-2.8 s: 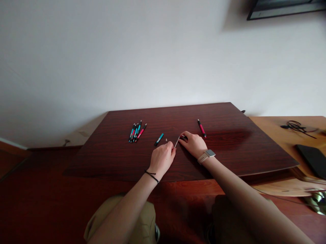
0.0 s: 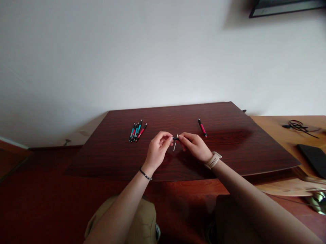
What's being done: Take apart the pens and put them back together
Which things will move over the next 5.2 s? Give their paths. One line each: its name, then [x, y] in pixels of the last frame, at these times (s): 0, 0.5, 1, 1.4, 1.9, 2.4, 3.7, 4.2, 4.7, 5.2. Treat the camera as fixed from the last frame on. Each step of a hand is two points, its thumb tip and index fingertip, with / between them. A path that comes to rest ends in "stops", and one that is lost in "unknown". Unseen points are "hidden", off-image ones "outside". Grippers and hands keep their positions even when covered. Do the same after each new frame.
black pen grip section: [176, 139] [175, 138] [175, 138] [177, 139] [175, 139] [178, 141] [175, 141] [175, 141] [190, 132] [196, 130]
left hand: [172, 138]/[172, 138] [172, 137]/[172, 139] [172, 137]/[171, 139] [173, 139]/[173, 139] [172, 139]/[171, 141] [174, 140]/[173, 146] [168, 135]/[168, 146] [172, 137]/[171, 146] [171, 141]/[170, 141] [183, 142]/[185, 143]
right hand: [179, 136]/[181, 146] [178, 139]/[177, 142] [178, 141]/[176, 138] [179, 136]/[179, 147] [177, 141]/[177, 141] [180, 135]/[180, 147] [173, 148]/[172, 132] [174, 144]/[174, 137] [187, 132]/[184, 131] [196, 132]/[197, 127]

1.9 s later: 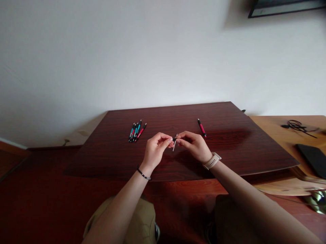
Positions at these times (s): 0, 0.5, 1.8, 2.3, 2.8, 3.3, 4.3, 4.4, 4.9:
black pen grip section: [175, 139] [178, 141] [175, 141] [175, 141] [189, 132] [196, 130] [198, 134] stops
left hand: [172, 139]/[171, 141] [174, 140]/[173, 145] [168, 135]/[168, 146] [171, 137]/[171, 146] [171, 141]/[169, 141] [182, 142]/[184, 143] [190, 141]/[191, 139] [188, 140]/[190, 137] [152, 135]/[152, 137]
right hand: [177, 141]/[176, 141] [179, 135]/[180, 147] [172, 148]/[172, 132] [174, 144]/[174, 137] [187, 132]/[184, 131] [195, 132]/[196, 126] [199, 137]/[196, 127] [199, 137]/[196, 126] [212, 132]/[213, 133]

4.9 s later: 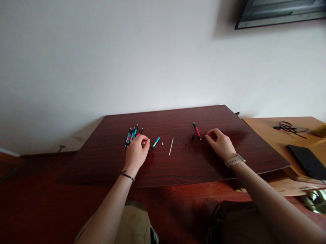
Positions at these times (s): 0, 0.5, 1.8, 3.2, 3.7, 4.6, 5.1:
teal pen barrel: [155, 143] [155, 143] [154, 142] [148, 132] [154, 136] [164, 143] [161, 144]
left hand: [148, 140]/[149, 142] [137, 145]/[139, 146] [151, 145]/[151, 146] [151, 138]/[152, 135] [157, 139]/[158, 138] [165, 148]/[166, 145] [167, 148]/[168, 145]
right hand: [206, 136]/[208, 137] [205, 139]/[206, 139] [198, 193]/[192, 193] [172, 145]/[166, 141] [164, 147]/[161, 146] [174, 146]/[169, 141] [173, 144]/[170, 140]

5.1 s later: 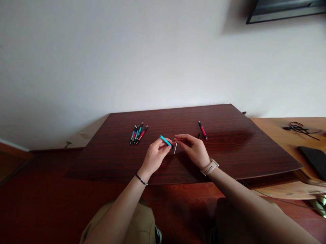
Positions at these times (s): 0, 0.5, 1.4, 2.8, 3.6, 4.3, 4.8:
teal pen barrel: [167, 142] [168, 142] [176, 146] [167, 143] [165, 143] [168, 148] [171, 151]
left hand: [172, 146]/[173, 144] [173, 146]/[174, 143] [174, 151]/[179, 147] [170, 147]/[173, 145] [167, 147]/[168, 147] [174, 149]/[170, 154] [175, 153]/[171, 153]
right hand: [178, 142]/[175, 138] [178, 143]/[175, 141] [180, 141]/[178, 140] [194, 132]/[191, 128] [197, 138]/[194, 134] [187, 139]/[187, 138] [182, 143]/[183, 142]

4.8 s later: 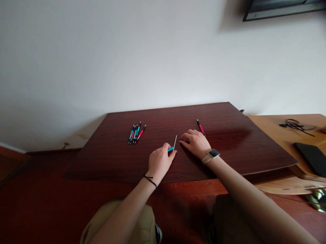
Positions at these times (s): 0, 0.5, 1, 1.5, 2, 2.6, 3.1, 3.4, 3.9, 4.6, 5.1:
black pen grip section: hidden hidden hidden hidden [190, 137] [198, 133] [197, 135] [196, 137] [193, 139] hidden hidden
small metal spring: hidden hidden hidden hidden [179, 137] [184, 133] [183, 135] [184, 138] hidden hidden hidden
left hand: [175, 151]/[170, 151] [169, 150]/[168, 151] [164, 151]/[162, 151] [163, 151]/[161, 152] [167, 148]/[167, 150] [167, 150]/[167, 149] [166, 150]/[166, 149] [166, 150]/[166, 150] [167, 152]/[168, 152] [173, 153]/[173, 153] [176, 148]/[175, 150]
right hand: [181, 141]/[182, 140] [183, 139]/[184, 140] [191, 135]/[190, 136] [189, 135]/[188, 135] [183, 137]/[182, 137] [188, 133]/[187, 133] [188, 135]/[185, 135] [189, 137]/[185, 138] [186, 142]/[182, 139] [184, 138]/[184, 134] [185, 135]/[185, 135]

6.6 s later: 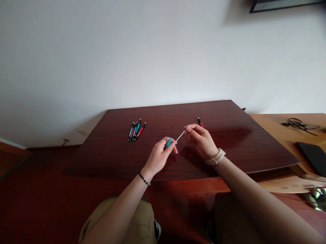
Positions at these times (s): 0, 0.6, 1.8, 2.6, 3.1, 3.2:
teal pen barrel: [168, 144] [167, 144] [169, 146] [162, 138] [166, 140] [165, 139]
white ink refill: [180, 136] [180, 136] [182, 136] [165, 129] [170, 130] [168, 130]
left hand: [175, 142]/[176, 146] [175, 142]/[177, 146] [176, 145]/[177, 150] [172, 140]/[171, 142] [175, 141]/[174, 144] [175, 141]/[174, 144]
right hand: [187, 129]/[186, 130] [187, 130]/[184, 129] [192, 126]/[190, 126] [175, 147]/[176, 147] [174, 149]/[175, 149] [174, 149]/[175, 149]

